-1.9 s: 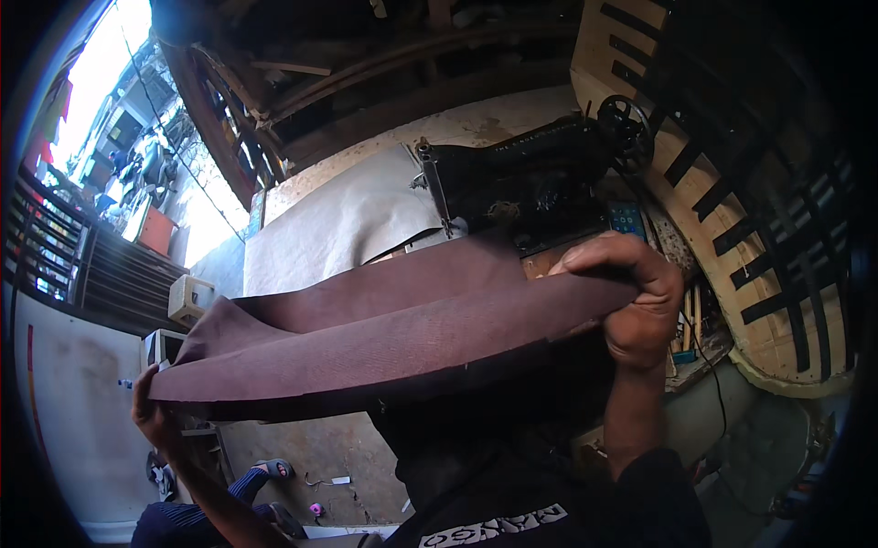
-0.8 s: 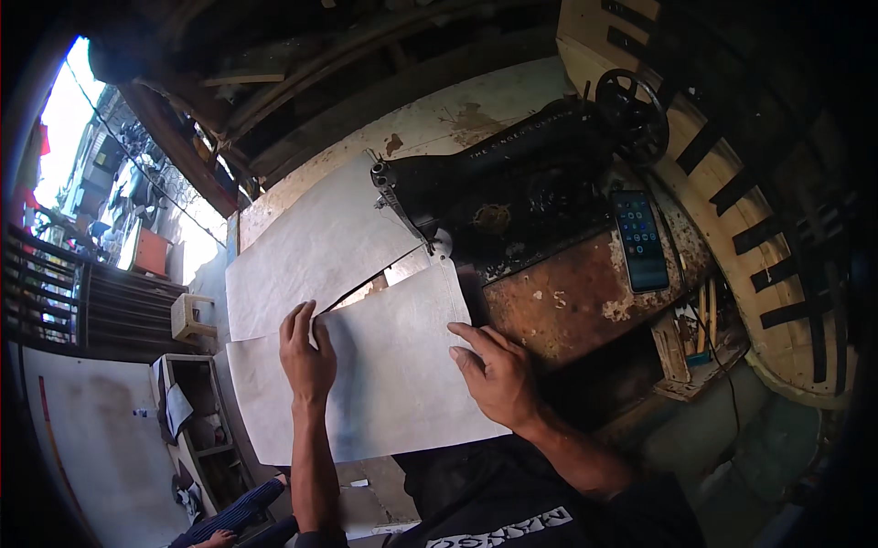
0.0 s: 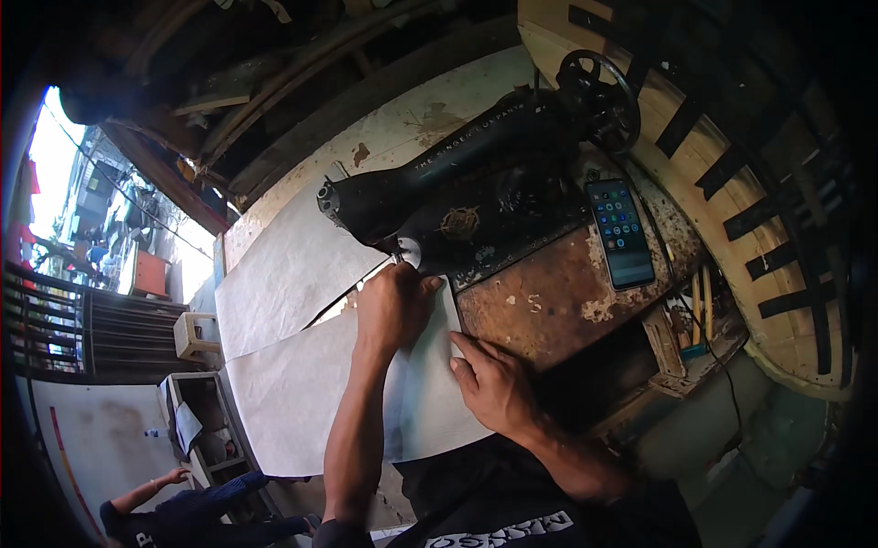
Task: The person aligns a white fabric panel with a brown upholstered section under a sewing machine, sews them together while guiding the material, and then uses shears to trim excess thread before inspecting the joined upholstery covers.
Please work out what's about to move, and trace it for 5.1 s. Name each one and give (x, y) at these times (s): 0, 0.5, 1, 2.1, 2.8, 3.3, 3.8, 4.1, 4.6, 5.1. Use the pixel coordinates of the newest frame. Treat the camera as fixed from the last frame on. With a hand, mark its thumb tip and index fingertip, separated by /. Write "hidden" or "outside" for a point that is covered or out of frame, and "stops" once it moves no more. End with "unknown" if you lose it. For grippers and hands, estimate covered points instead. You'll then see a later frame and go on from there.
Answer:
long brown upholstery panel with white backing: (316, 390) (318, 387) (322, 387) (320, 389) (319, 378) (316, 381) (310, 389) (316, 382) (314, 375) (331, 373)
left hand: (431, 280)/(410, 285) (430, 279)/(411, 284) (431, 287)/(429, 272) (419, 305)/(407, 266) (420, 299)/(411, 261) (416, 297)/(410, 260) (417, 305)/(410, 268) (418, 306)/(413, 267) (419, 294)/(412, 257) (452, 412)/(446, 383)
right hand: (455, 363)/(454, 336) (458, 362)/(457, 333) (457, 360)/(458, 335) (424, 212)/(423, 208) (414, 219)/(405, 196) (435, 202)/(408, 186) (403, 216)/(392, 198) (421, 218)/(408, 193) (433, 213)/(428, 197) (490, 371)/(485, 353)

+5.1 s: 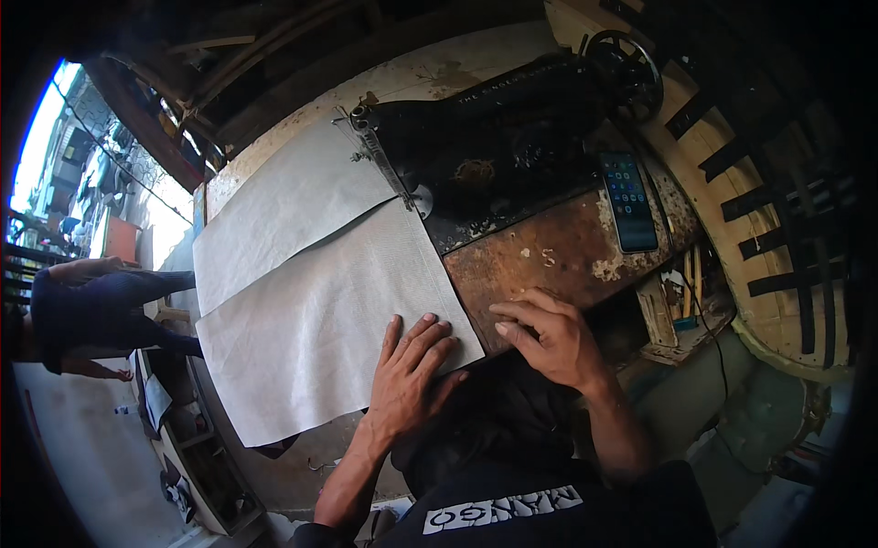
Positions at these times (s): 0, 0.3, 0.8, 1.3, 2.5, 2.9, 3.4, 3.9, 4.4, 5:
long brown upholstery panel with white backing: (329, 326) (318, 322) (326, 320) (327, 323) (327, 323) (328, 323) (326, 329) (321, 326) (314, 317) (309, 306)
left hand: (458, 370)/(455, 338) (440, 354)/(439, 338) (452, 366)/(464, 344) (450, 365)/(466, 342) (444, 371)/(458, 352) (444, 373)/(458, 354) (448, 372)/(460, 354) (441, 370)/(460, 349) (433, 356)/(458, 333) (424, 334)/(447, 310)
right hand: (505, 325)/(500, 306) (482, 365)/(476, 347) (486, 380)/(475, 367) (503, 369)/(491, 357) (481, 387)/(466, 370) (483, 385)/(468, 369) (498, 379)/(481, 358) (497, 373)/(478, 352) (495, 358)/(474, 335) (487, 341)/(467, 310)

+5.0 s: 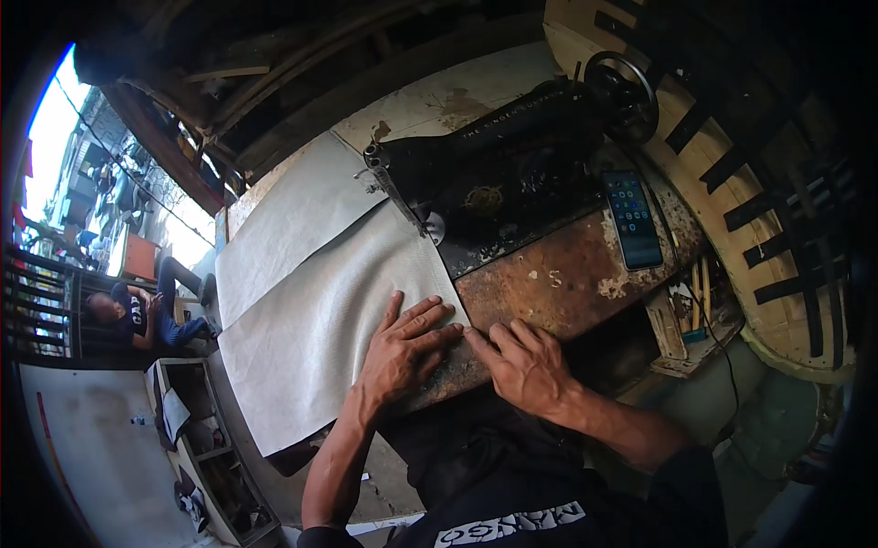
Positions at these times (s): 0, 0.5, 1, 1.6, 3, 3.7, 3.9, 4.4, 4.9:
long brown upholstery panel with white backing: (327, 329) (320, 319) (311, 310) (302, 299) (306, 290) (300, 283) (296, 282) (291, 282) (286, 287)
left hand: (437, 354)/(458, 331) (426, 335)/(449, 308) (417, 309)/(439, 286) (410, 291)/(430, 269) (414, 280)/(429, 257) (412, 269)/(425, 251) (407, 264)/(419, 248) (400, 250)/(410, 235) (407, 266)/(416, 249)
right hand: (497, 360)/(476, 330) (484, 342)/(463, 308) (473, 319)/(452, 284) (461, 302)/(447, 268) (448, 300)/(433, 273) (464, 276)/(441, 247) (463, 274)/(439, 246) (467, 259)/(451, 234) (437, 209)/(431, 208)

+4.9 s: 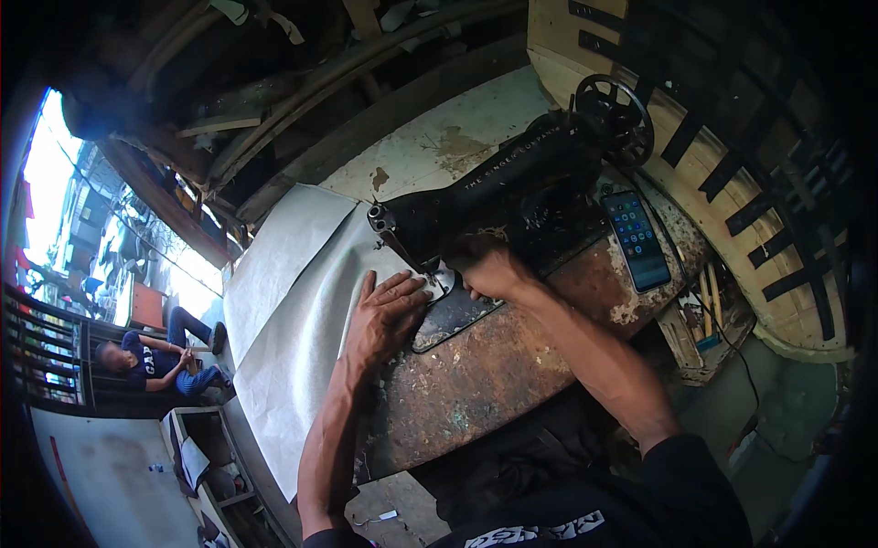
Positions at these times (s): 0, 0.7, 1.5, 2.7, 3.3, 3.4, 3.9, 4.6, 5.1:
long brown upholstery panel with white backing: (302, 342) (300, 336) (304, 337) (295, 360) (324, 384) (303, 395) (307, 411) (290, 418) (307, 441)
orange-handled shears: hidden hidden hidden hidden hidden hidden hidden (813, 421) (479, 433)
left hand: (421, 312)/(428, 294) (415, 300)/(426, 282) (416, 310)/(432, 287) (361, 302)/(357, 300) (425, 247)/(422, 250) (400, 249)/(396, 249) (374, 242)/(394, 254) (350, 387)/(352, 359) (395, 431)/(386, 400)
right hand: (445, 255)/(439, 253) (424, 235)/(413, 213) (427, 227)/(418, 213) (686, 321)/(679, 304) (731, 428)/(742, 420) (715, 416)/(725, 410) (734, 407)/(743, 404) unknown

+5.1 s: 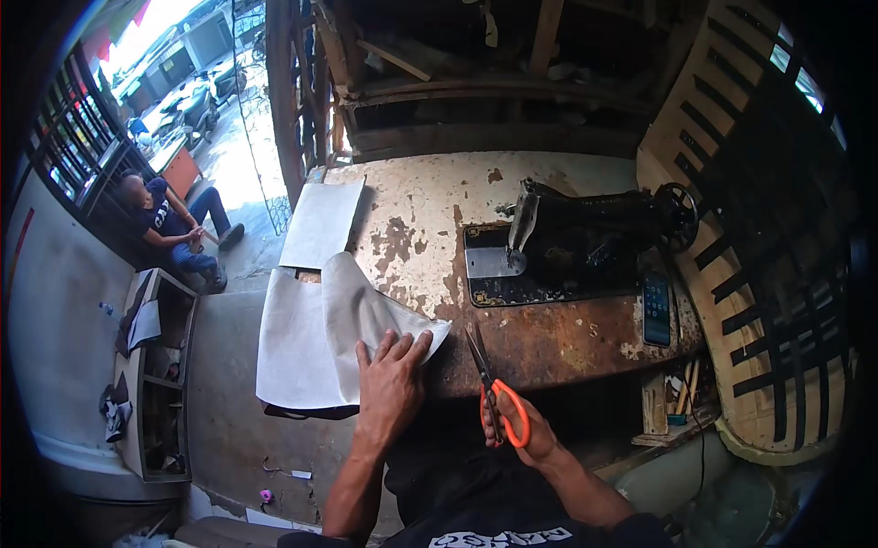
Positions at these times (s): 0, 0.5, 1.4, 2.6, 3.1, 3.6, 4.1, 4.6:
long brown upholstery panel with white backing: (329, 336) (332, 342) (349, 409) (405, 428) (392, 438) (404, 429) (432, 417) (391, 419)
shorter white fabric panel: (322, 223) (322, 223) (322, 223) (322, 223) (322, 223) (322, 223) (358, 288) (339, 320)
orange-handled shears: (497, 390) (514, 367) (541, 330) (473, 411) (427, 430) (438, 398) (509, 319) (509, 319)
left hand: (417, 365)/(425, 334) (419, 374)/(427, 344) (342, 334)/(333, 332) (399, 370)/(376, 342) (400, 378)/(378, 333) (406, 378)/(374, 334) (398, 357)/(381, 334) (280, 377)/(274, 366)
right hand: (505, 394)/(489, 404) (503, 376)/(516, 374) (546, 338)/(548, 308) (501, 424)/(458, 403) (466, 420)/(407, 429) (452, 393)/(428, 391) (436, 400)/(442, 362) (401, 381)/(384, 369)

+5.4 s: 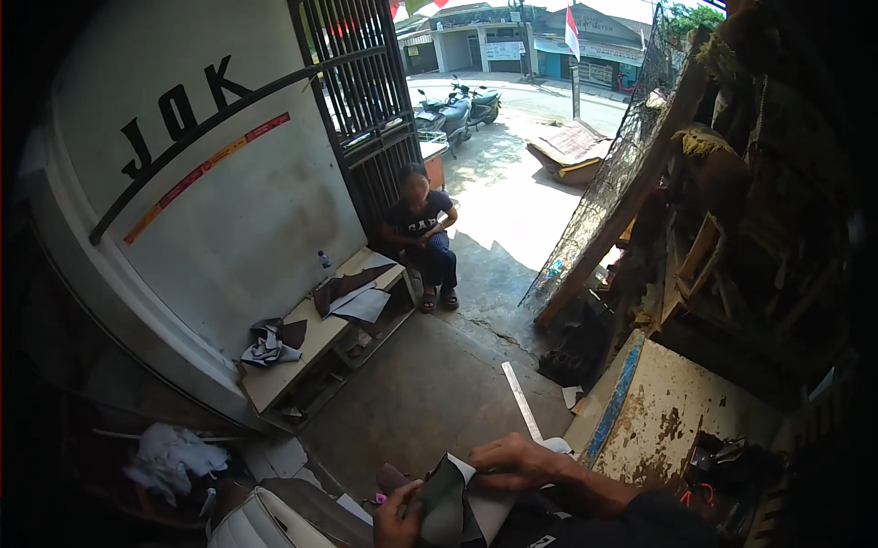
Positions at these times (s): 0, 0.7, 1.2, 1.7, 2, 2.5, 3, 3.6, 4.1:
long brown upholstery panel with white backing: (487, 510) (469, 282) (466, 273) (474, 232) (488, 228) (467, 194) (483, 202) (527, 184) (535, 169)
shorter white fabric panel: (442, 500) (382, 262) (410, 212) (421, 195) (455, 175) (510, 155) (520, 155) hidden hidden
left hand: (418, 494)/(411, 478) (391, 327)/(384, 324) (404, 251)/(400, 249) (460, 234)/(458, 226) (486, 222)/(484, 217) (429, 187)/(429, 189) (439, 196)/(435, 202) (479, 203)/(485, 208) (498, 193)/(501, 197)
right hand: (478, 480)/(467, 469) (423, 301)/(417, 284) (406, 282)/(402, 278) (453, 255)/(461, 249) (477, 250)/(474, 245) (514, 189)/(517, 195) (532, 197)/(535, 198) (578, 164)/(581, 164) (574, 143)/(576, 143)

